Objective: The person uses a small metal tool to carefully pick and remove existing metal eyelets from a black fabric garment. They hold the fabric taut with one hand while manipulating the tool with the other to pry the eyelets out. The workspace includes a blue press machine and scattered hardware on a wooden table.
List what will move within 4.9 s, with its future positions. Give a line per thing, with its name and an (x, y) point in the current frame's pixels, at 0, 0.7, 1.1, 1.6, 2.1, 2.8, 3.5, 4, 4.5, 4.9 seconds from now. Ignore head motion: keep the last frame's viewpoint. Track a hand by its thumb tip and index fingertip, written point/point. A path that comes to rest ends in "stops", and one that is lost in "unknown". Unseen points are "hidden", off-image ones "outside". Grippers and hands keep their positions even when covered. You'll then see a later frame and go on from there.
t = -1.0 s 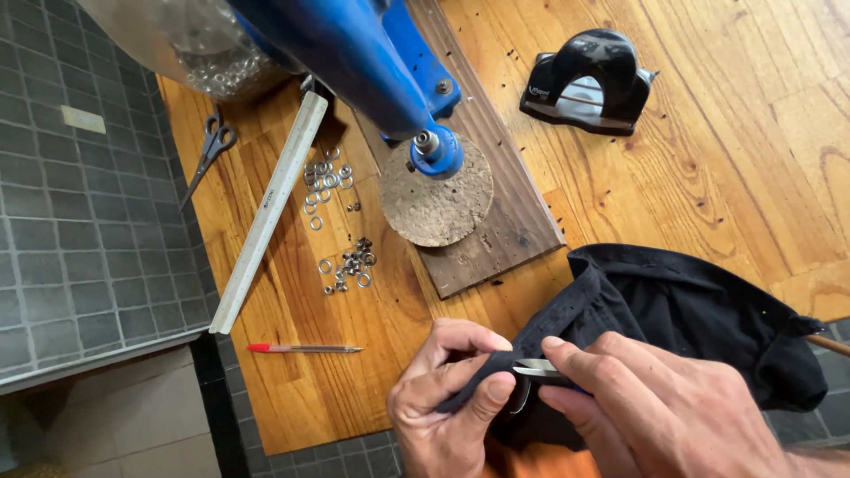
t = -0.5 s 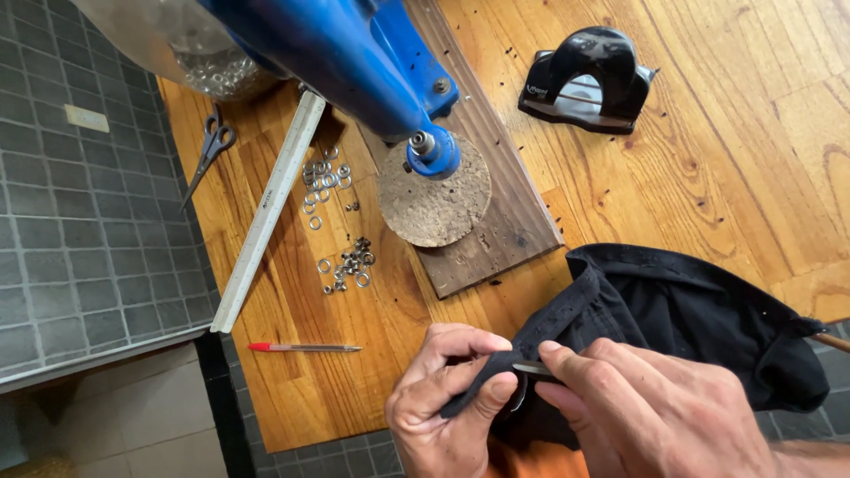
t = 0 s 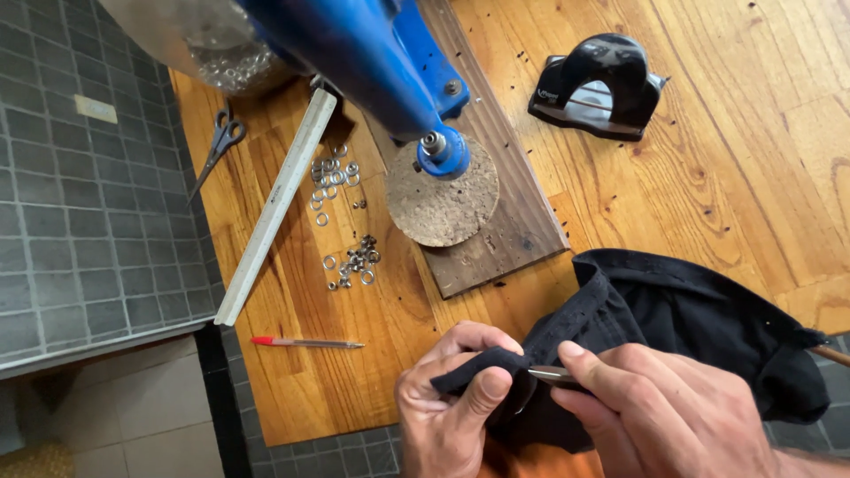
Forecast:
black fabric garment: (640, 319) (637, 321) (639, 320) (645, 320) (652, 323) (579, 359) (553, 389) (532, 422) (520, 390) (491, 388)
blue thread snips: (566, 378) (560, 380) (567, 380) (570, 380) (569, 378) (634, 352) (772, 183) stops
left hand: (504, 370)/(517, 375) (508, 380)/(527, 379) (505, 384)/(522, 370) (509, 382)/(527, 370) (517, 377)/(536, 368) (502, 385)/(525, 376) (308, 441)/(331, 434) (232, 428)/(260, 433) (233, 425)/(241, 407) (260, 410)/(256, 399)
right hand: (564, 393)/(568, 349) (557, 386)/(558, 350) (557, 391)/(558, 345) (555, 396)/(553, 347) (555, 388)/(560, 348) (616, 348)/(626, 320) (689, 375)/(682, 289) (773, 389)/(774, 379) (643, 266)/(633, 270) (617, 267)/(615, 258)

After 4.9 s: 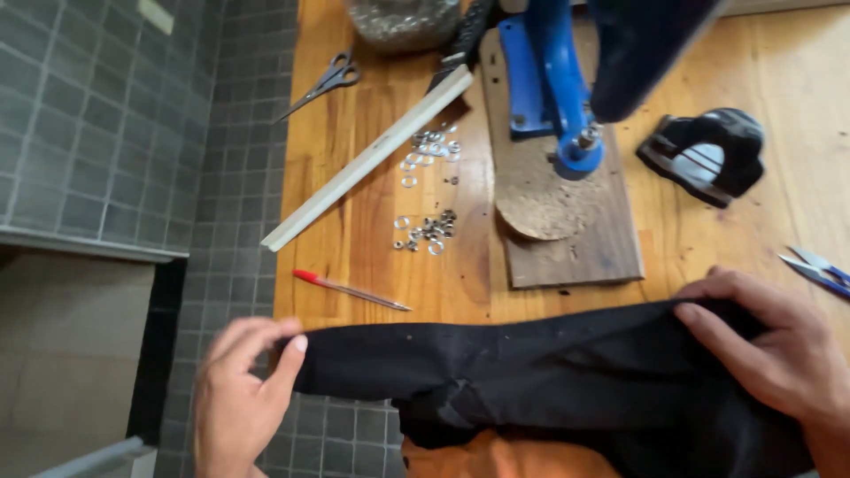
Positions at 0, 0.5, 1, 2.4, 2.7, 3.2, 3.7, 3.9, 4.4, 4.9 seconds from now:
black fabric garment: (545, 382) (565, 374) (584, 373) (590, 374) (595, 376) (712, 389) (635, 323) (616, 304) (598, 294) (601, 296)
small metal eyelet: hidden hidden (571, 136) (594, 136) (593, 137) (593, 137) (593, 137) hidden hidden hidden
left hand: (301, 338)/(297, 326) (438, 232)/(451, 233) (572, 148)/(566, 120) (588, 153)/(588, 126) (579, 173)/(570, 134) (665, 315)/(651, 316) (600, 193)/(591, 176) (575, 148)/(570, 157) (566, 121)/(557, 154) (571, 127)/(575, 118)
right hand: (684, 310)/(681, 304) (677, 305)/(675, 297) (672, 302)/(667, 300) (672, 301)/(664, 301) (676, 300)/(668, 300) (771, 281)/(750, 288) (638, 178)/(627, 189) (620, 140)/(617, 162) (590, 124)/(591, 145) (596, 117)/(582, 123)

